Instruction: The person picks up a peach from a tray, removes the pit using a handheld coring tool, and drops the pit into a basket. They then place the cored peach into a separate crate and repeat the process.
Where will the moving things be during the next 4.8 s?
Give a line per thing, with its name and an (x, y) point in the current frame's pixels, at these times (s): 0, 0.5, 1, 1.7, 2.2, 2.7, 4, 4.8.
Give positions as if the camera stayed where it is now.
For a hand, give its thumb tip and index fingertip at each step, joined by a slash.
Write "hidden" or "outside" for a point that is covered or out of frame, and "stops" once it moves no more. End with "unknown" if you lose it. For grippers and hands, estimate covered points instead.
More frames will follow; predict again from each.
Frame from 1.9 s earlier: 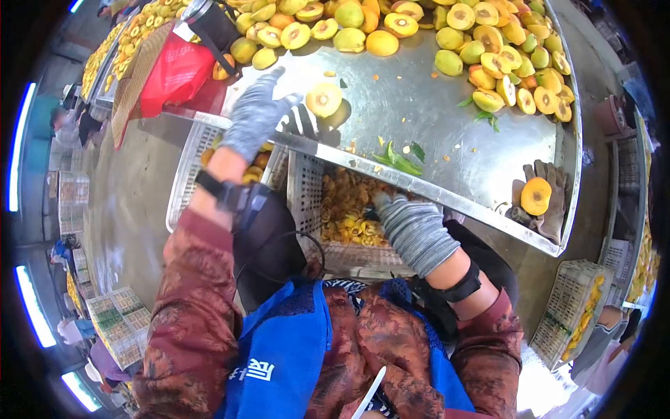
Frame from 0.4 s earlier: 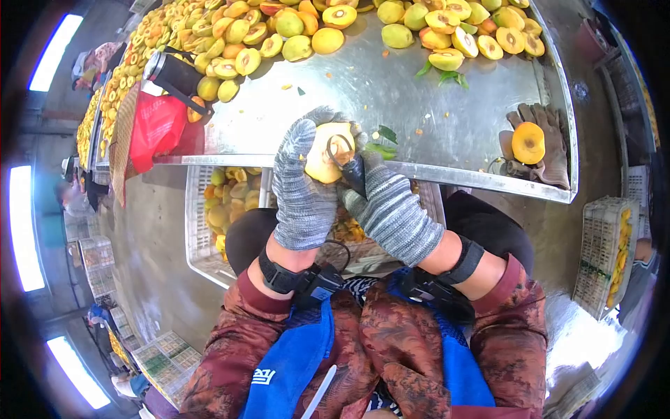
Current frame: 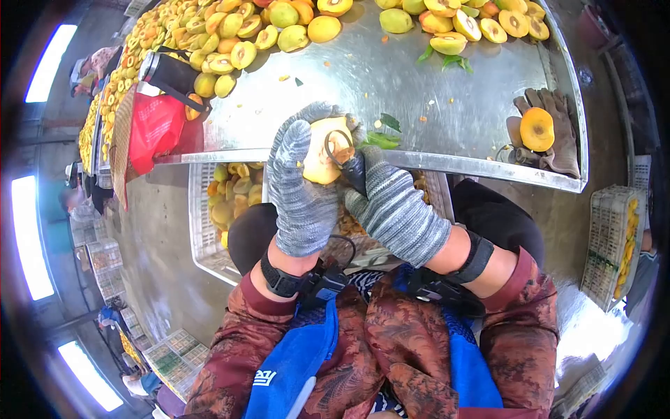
yellow peach half: (326, 151) (332, 173) (341, 178) (340, 183) (335, 183) (331, 172) (331, 168) (335, 188)
black-handled coring tool: (353, 169) (348, 202) (346, 215) (347, 215) (343, 215) (345, 212) (344, 194) (341, 220)
left hand: (298, 133)/(322, 112) (303, 159)/(313, 147) (327, 176)/(326, 160) (343, 162)/(350, 150) (343, 159)/(351, 156) (347, 156)/(349, 143) (326, 162)/(339, 142) (341, 165)/(344, 148)
right hand: (351, 195)/(350, 155) (340, 225)/(345, 162) (334, 245)/(338, 186) (329, 247)/(323, 215) (323, 251)/(327, 234) (328, 249)/(323, 215) (341, 221)/(347, 164) (321, 262)/(338, 258)

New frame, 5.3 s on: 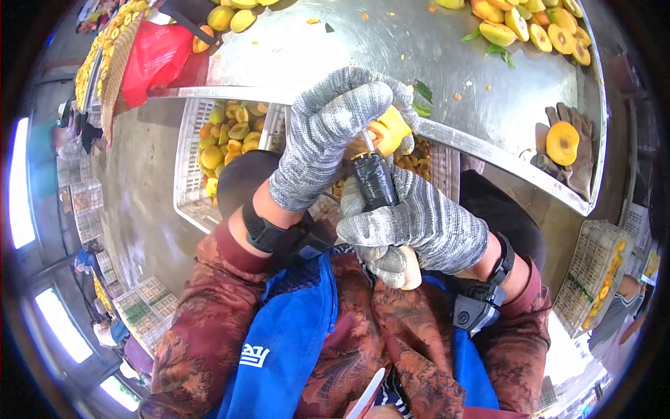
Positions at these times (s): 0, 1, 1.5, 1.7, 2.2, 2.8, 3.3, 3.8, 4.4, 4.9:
yellow peach half: (385, 131) (366, 115) hidden hidden hidden hidden hidden hidden hidden hidden
black-handled coring tool: (374, 180) (380, 138) (373, 161) (366, 164) (370, 170) (394, 129) (391, 106) (396, 96) (394, 89) (378, 89)
peach half with brown pit: hidden outside outside outside outside outside outside (315, 43) stops
yellow-green peach half: hidden hidden hidden hidden hidden hidden outside (369, 11) stops
left hand: (372, 87)/(395, 103) (357, 81)/(371, 83) (178, 107)/(182, 98) (245, 137)/(236, 106) (340, 172)/(349, 146) outside outside outside outside outside
right hand: (346, 239)/(350, 227) (385, 152)/(392, 124) (388, 172)/(390, 143) (375, 181)/(379, 153) (376, 190)/(380, 138) (380, 146)/(386, 98) (381, 124)/(379, 83) (388, 112)/(389, 74) (382, 111)/(386, 66) (358, 109)/(368, 71)

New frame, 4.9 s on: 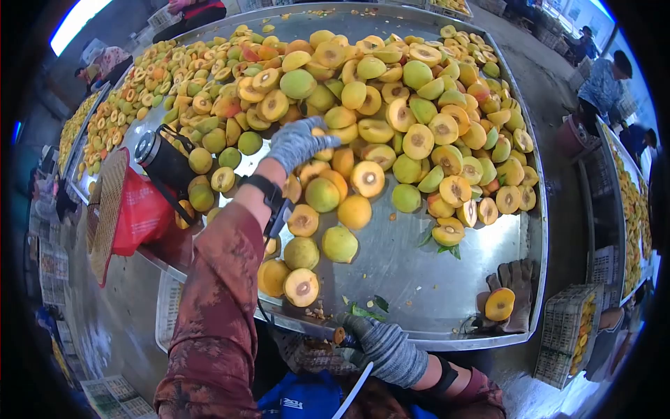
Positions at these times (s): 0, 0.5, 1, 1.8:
black-handled coring tool: (349, 338) (352, 343) (352, 347) (448, 191)
bunch of peach halves: (316, 162) (343, 176) (348, 187) (348, 189)
left hand: (338, 143)/(323, 128) (353, 142)/(347, 106) (347, 157)/(339, 142) (311, 139)/(329, 99)
right hand: (336, 356)/(340, 320) (344, 352)/(346, 322) (346, 358)/(347, 329) (448, 199)/(454, 157)

